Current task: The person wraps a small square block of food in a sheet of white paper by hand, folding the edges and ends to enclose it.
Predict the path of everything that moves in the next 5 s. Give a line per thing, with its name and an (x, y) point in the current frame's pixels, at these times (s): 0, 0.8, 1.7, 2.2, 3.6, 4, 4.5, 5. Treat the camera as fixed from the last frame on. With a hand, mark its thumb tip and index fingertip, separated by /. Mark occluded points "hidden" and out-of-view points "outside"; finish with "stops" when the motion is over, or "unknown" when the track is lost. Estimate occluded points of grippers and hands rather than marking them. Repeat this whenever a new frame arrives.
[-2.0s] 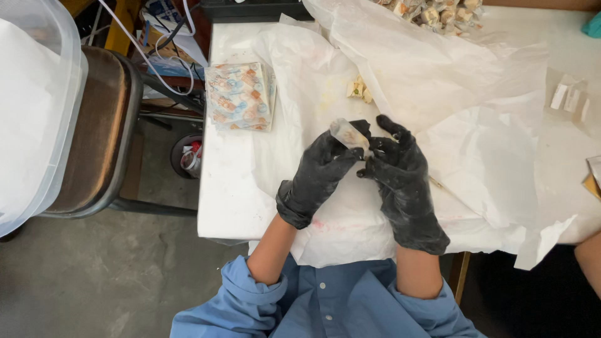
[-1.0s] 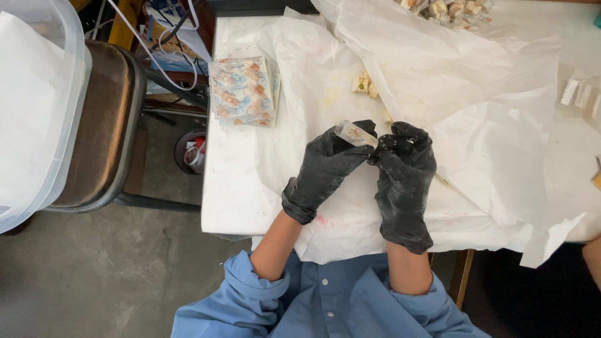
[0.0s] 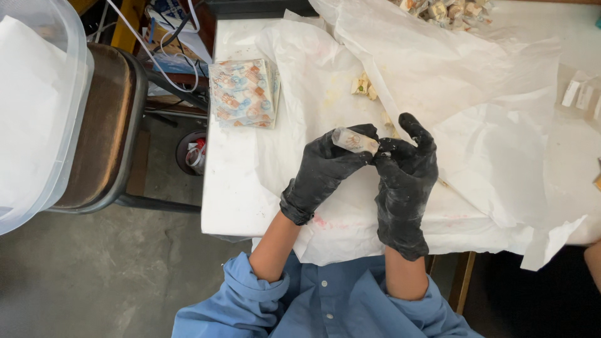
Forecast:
nougat block in translucent wrapper: (360, 143) (358, 76) (361, 122) (357, 124) (365, 123) (362, 122) (361, 126) (362, 129)
left hand: (374, 155)/(364, 134) (371, 87)/(363, 60) (379, 136)/(376, 106) (369, 138)/(368, 110) (371, 132)/(369, 108) (377, 131)/(371, 98) (375, 135)/(370, 111) (372, 133)/(368, 110)
right hand: (375, 150)/(406, 120) (387, 103)/(412, 37) (378, 129)/(389, 113) (371, 134)/(382, 120) (380, 128)/(386, 110) (381, 129)/(389, 113) (371, 132)/(383, 122) (372, 136)/(387, 118)

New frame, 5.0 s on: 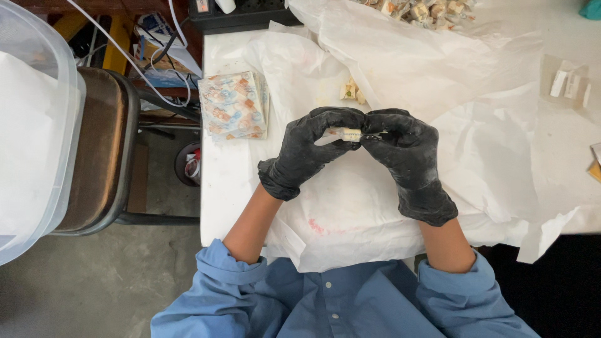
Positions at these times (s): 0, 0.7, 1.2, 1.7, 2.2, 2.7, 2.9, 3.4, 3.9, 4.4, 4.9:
nougat block in translucent wrapper: (350, 135) (350, 135) (352, 134) (353, 139) (362, 127) (361, 135) (361, 136) (353, 122) (365, 123) (365, 126) (366, 128)
left hand: (359, 139)/(353, 117) (363, 147)/(357, 120) (364, 146)/(356, 117) (363, 146)/(357, 122) (352, 133)/(348, 115) (352, 131)/(350, 132) (348, 128)/(348, 135) (342, 113)/(339, 104) (355, 123)/(348, 105) (355, 129)/(351, 121) (358, 131)/(353, 120)
right hand: (360, 141)/(375, 122) (357, 143)/(371, 132) (364, 139)/(376, 128) (365, 144)/(377, 128) (370, 136)/(385, 123) (368, 144)/(379, 131) (370, 144)/(377, 131) (362, 130)/(374, 116) (372, 132)/(387, 120) (372, 136)/(385, 122) (374, 138)/(385, 125)

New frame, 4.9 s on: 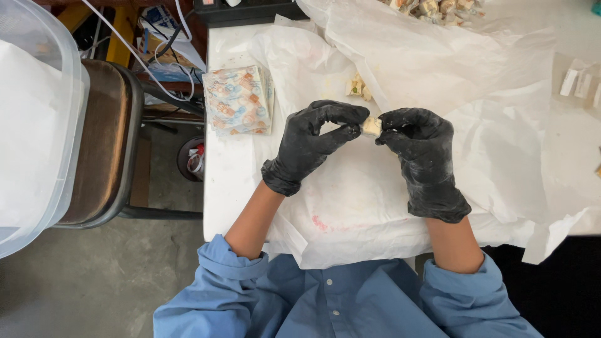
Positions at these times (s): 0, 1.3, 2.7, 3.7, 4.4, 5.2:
nougat block in translucent wrapper: (372, 126) (368, 121) (356, 120) (357, 124) (355, 126) (355, 131)
left hand: (364, 129)/(359, 118) (360, 128)/(355, 116) (370, 127)/(365, 99) (374, 135)/(372, 107) (364, 133)/(360, 109) (364, 137)/(364, 116)
right hand: (379, 136)/(390, 123) (378, 131)/(401, 104) (366, 130)/(380, 121) (369, 128)/(379, 118) (368, 128)/(385, 93) (368, 131)/(383, 102)

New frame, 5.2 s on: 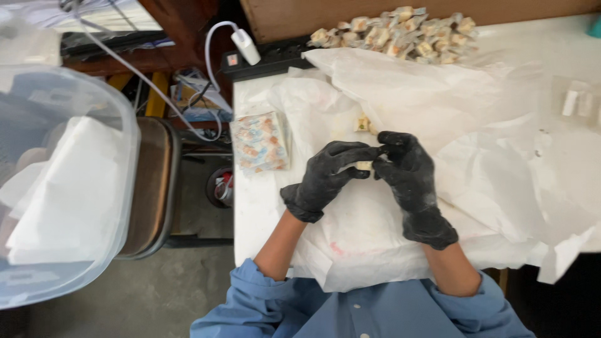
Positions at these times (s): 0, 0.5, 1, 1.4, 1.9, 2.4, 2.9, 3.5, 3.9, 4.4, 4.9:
nougat block in translucent wrapper: (363, 165) (375, 136) hidden hidden hidden hidden hidden hidden hidden hidden hidden
translucent printed wrapper sheet: (259, 142) (259, 142) (259, 142) (259, 142) (259, 136) (339, 120) (349, 150) (367, 136) (336, 154) (333, 143) (335, 138)
left hand: (371, 172)/(369, 154) (370, 159)/(355, 118) (284, 139)/(291, 127) (217, 169)/(198, 177) (210, 174)/(201, 159) (323, 143)/(310, 114) (328, 138)/(344, 112) (304, 126)/(338, 117) (330, 145)/(328, 133) (315, 136)/(301, 135) (317, 133)/(306, 129)
right hand: (375, 164)/(387, 137) (402, 135)/(385, 117) (333, 160)/(329, 129) (269, 176)/(260, 161) (275, 154)/(274, 149) (355, 130)/(364, 119) (367, 168)/(365, 165) (389, 143)/(396, 137) (355, 174)/(347, 161) (366, 153)/(360, 132) (360, 136)/(361, 116)

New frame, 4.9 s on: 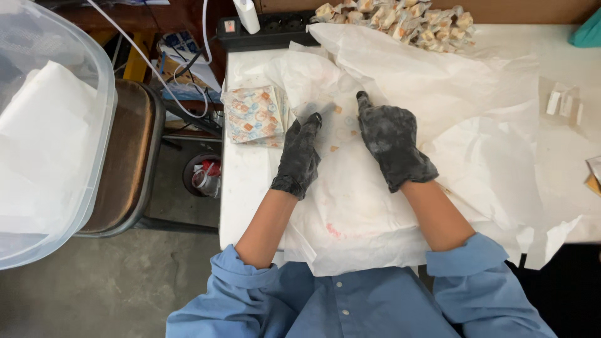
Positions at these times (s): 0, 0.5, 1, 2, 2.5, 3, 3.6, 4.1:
translucent printed wrapper sheet: (332, 125) (332, 125) (336, 123) (358, 112) (357, 106) (350, 100) (352, 106) (342, 99)
cream nougat cube: (367, 105) (372, 103) (390, 97) (372, 127) (370, 127) (363, 119) (374, 128) (383, 126)
large white parchment sheet: (441, 98) (443, 90) (447, 86) (447, 79) stops
left hand: (320, 111)/(304, 110) (321, 112)/(306, 113) (325, 111)/(312, 114) (350, 104)/(351, 108) (360, 99)/(360, 95) (363, 101)/(358, 93) (362, 109)/(376, 103) (349, 111)/(354, 90)
right hand: (362, 120)/(364, 100) (376, 115)/(375, 89) (390, 106)/(387, 83) (372, 136)/(376, 113) (370, 132)/(372, 113) (362, 136)/(382, 92) (373, 130)/(391, 112) (373, 133)/(398, 107)

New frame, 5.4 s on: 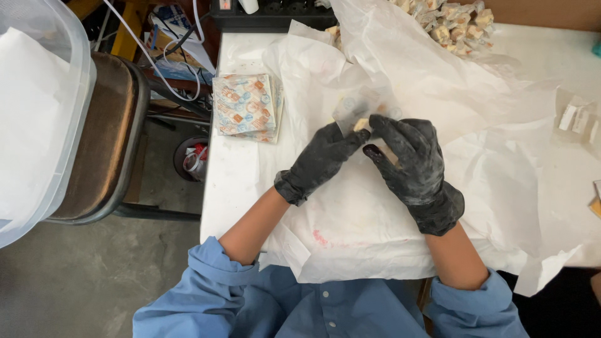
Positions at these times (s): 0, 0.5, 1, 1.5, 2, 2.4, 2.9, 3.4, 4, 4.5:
translucent printed wrapper sheet: (361, 111) (379, 110) (362, 117) (363, 111) (360, 104) (368, 103) (369, 99) (350, 100) (361, 102) (346, 116)
cream nougat cube: (362, 125) (377, 126) (373, 132) (429, 114) (370, 121) (367, 121) (362, 117) (341, 103) (361, 113) hidden
left hand: (370, 131)/(372, 113) (356, 128)/(367, 108) (353, 143)/(357, 124) (353, 136)/(345, 107) (339, 136)/(337, 113) (351, 129)/(355, 111) (358, 124)/(362, 108) (320, 94)/(342, 86) (367, 110)/(360, 92) (352, 123)/(338, 96)
right hand: (371, 142)/(377, 122) (372, 139)/(385, 107) (368, 139)/(382, 113) (420, 115)/(438, 95) (361, 130)/(380, 114) (358, 127)/(375, 111) (352, 124)/(373, 102) (364, 121)/(392, 83) (368, 118)/(373, 99) (353, 139)/(349, 109)

